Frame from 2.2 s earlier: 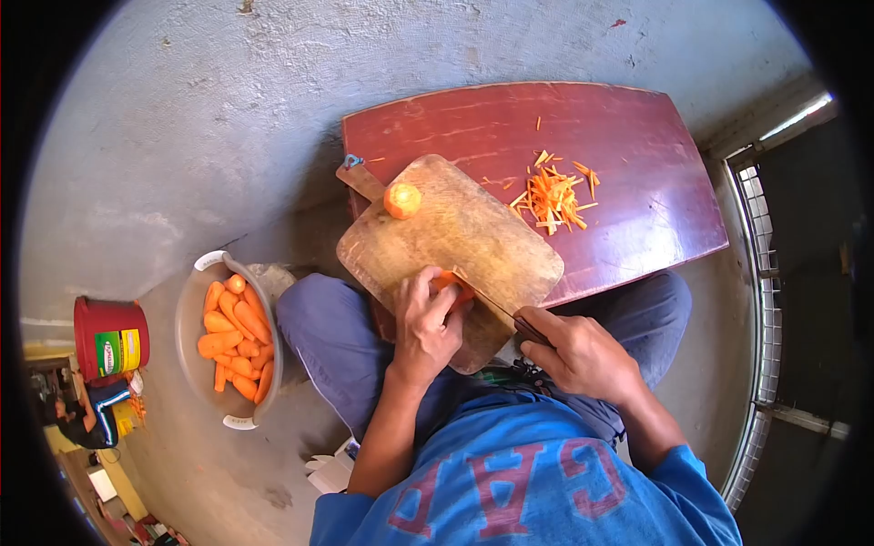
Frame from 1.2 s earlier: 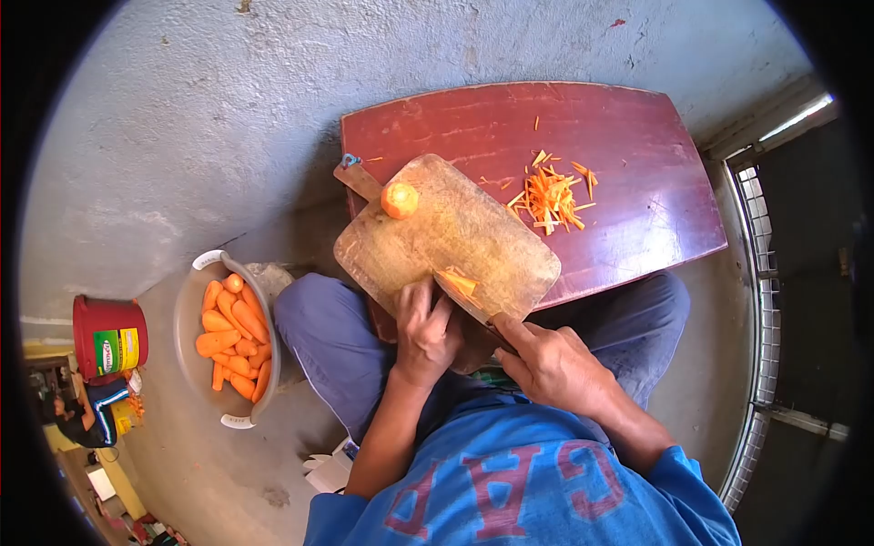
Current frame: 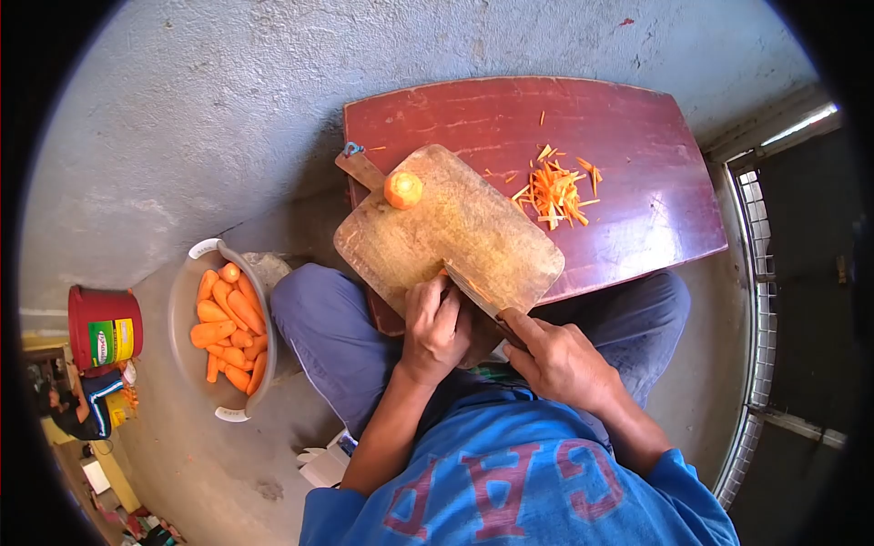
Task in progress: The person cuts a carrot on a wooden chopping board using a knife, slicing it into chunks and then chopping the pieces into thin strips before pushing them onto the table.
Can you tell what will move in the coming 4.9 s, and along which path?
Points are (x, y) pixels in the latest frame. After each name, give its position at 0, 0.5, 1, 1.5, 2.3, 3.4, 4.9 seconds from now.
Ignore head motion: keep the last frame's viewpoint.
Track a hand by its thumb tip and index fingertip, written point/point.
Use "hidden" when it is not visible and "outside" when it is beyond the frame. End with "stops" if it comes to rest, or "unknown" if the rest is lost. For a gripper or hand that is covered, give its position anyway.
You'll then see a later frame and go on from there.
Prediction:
kitchen knife: (481, 298) (483, 297) (479, 302) (465, 283) (468, 287) (469, 294) (451, 292)
stack of carrot slices and strips: (445, 277) (446, 277) (454, 279) (458, 275) (457, 276) (467, 280) (457, 279)
left hand: (462, 304)/(462, 279) (460, 304)/(463, 282) (458, 304)/(464, 285) (455, 304)/(460, 286) (454, 305)/(461, 285) (459, 319)/(459, 296) (454, 322)/(456, 300)
right hand: (507, 353)/(505, 316) (508, 353)/(509, 320) (504, 349)/(509, 322) (498, 338)/(494, 308) (501, 338)/(498, 308) (504, 348)/(495, 303) (489, 345)/(478, 299)

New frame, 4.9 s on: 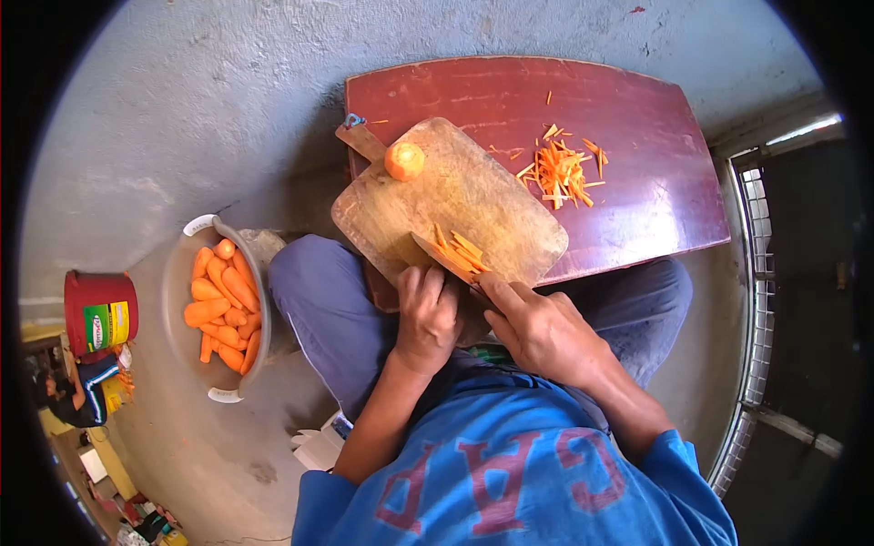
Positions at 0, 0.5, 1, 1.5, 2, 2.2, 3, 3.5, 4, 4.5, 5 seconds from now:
kitchen knife: (453, 266) (456, 275) (471, 293) (462, 282) (468, 284) (465, 282) (455, 289) (570, 156) (577, 230) (574, 218) (527, 229)
stack of carrot slices and strips: (459, 254) (460, 257) (458, 261) (456, 258) (459, 257) (459, 260) (467, 257) (547, 171) (565, 169) (565, 169) hidden
thick carrot chunk: (404, 161) (404, 161) (404, 161) (404, 161) (404, 161) (404, 161) (404, 161) (404, 161) (404, 161) (404, 161) (430, 202)
left hand: (454, 299)/(457, 276) (457, 301)/(457, 283) (453, 300)/(452, 284) (454, 302)/(451, 284) (452, 304)/(448, 288) (452, 301)/(447, 288) (415, 277)/(416, 279) (445, 265)/(439, 257) (546, 195)/(547, 145) (514, 134)/(539, 123) (442, 218)/(430, 172)
right hand: (491, 323)/(481, 274) (491, 332)/(485, 290) (502, 340)/(499, 296) (499, 338)/(490, 297) (506, 341)/(500, 302) (500, 338)/(498, 306) (497, 333)/(487, 297) (590, 198)/(594, 171) (589, 284)/(577, 243) (580, 272)/(583, 231) (547, 283)/(549, 235)

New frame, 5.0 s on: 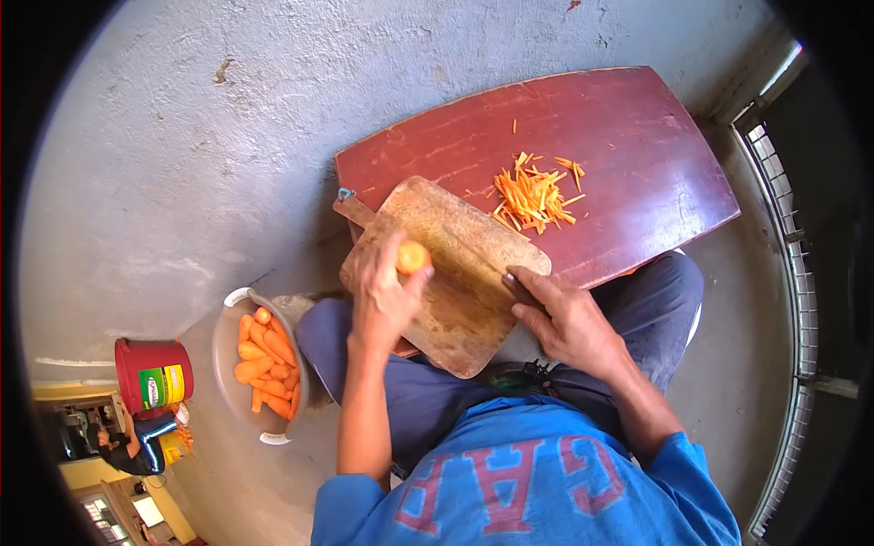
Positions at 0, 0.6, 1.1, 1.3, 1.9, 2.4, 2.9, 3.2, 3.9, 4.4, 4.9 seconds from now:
kitchen knife: (489, 268) (477, 314) (456, 287) (461, 298) (439, 286) (454, 303) (438, 286) (446, 301) (432, 293) (427, 290) (442, 303)
thick carrot chunk: (411, 258) (434, 299) stops
left hand: (423, 269)/(403, 233) (447, 314)/(443, 292) (446, 312)/(439, 292) (446, 311)/(440, 292) (443, 313)/(435, 294) (442, 315)/(434, 293) (442, 316)/(434, 296) (440, 314)/(430, 295) stops
right hand: (517, 312)/(512, 267) (515, 367)/(505, 322) (493, 331)/(485, 298) (498, 345)/(491, 307) (473, 328)/(467, 298) (494, 351)/(486, 311) (475, 326)/(466, 292) (489, 351)/(480, 309) (477, 339)/(465, 303) (458, 327)/(454, 301) (487, 353)/(475, 318)

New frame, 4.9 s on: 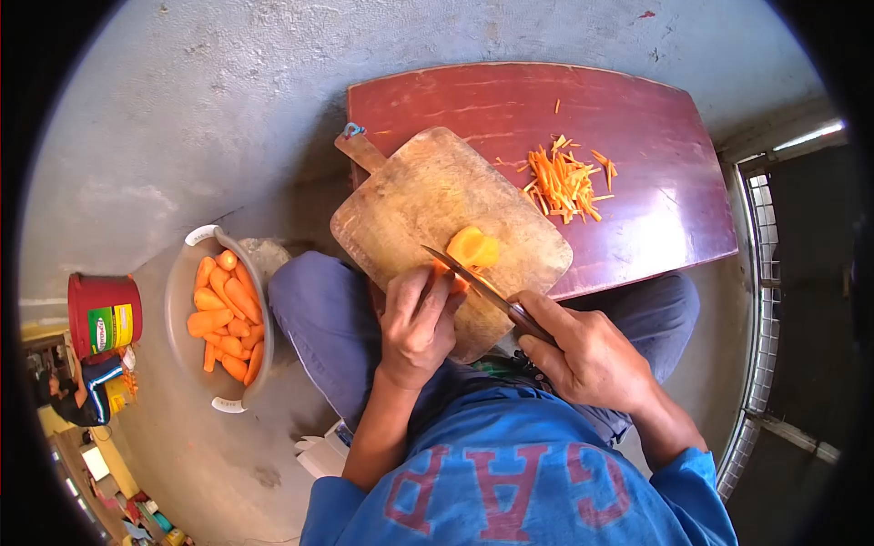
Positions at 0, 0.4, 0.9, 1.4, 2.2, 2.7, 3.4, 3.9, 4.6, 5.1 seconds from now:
kitchen knife: (479, 284) (444, 262) (469, 285) (451, 268) (471, 289) (444, 271) (468, 297) (465, 286) (436, 279) (489, 243)
left hand: (454, 293)/(449, 271) (448, 295)/(444, 274) (450, 294)/(443, 274) (442, 294)/(440, 274) (442, 293)/(439, 276) (441, 293)/(438, 274) (438, 291)/(434, 276) (437, 291)/(431, 276) (434, 292)/(430, 279) (445, 294)/(427, 263)
right hand: (524, 350)/(516, 308) (480, 309)/(478, 279) (517, 349)/(501, 296) (490, 321)/(483, 286) (519, 355)/(510, 311) (479, 322)/(468, 285) (507, 352)/(507, 323) (508, 339)/(509, 311) (470, 327)/(466, 296) (529, 300)/(518, 270)

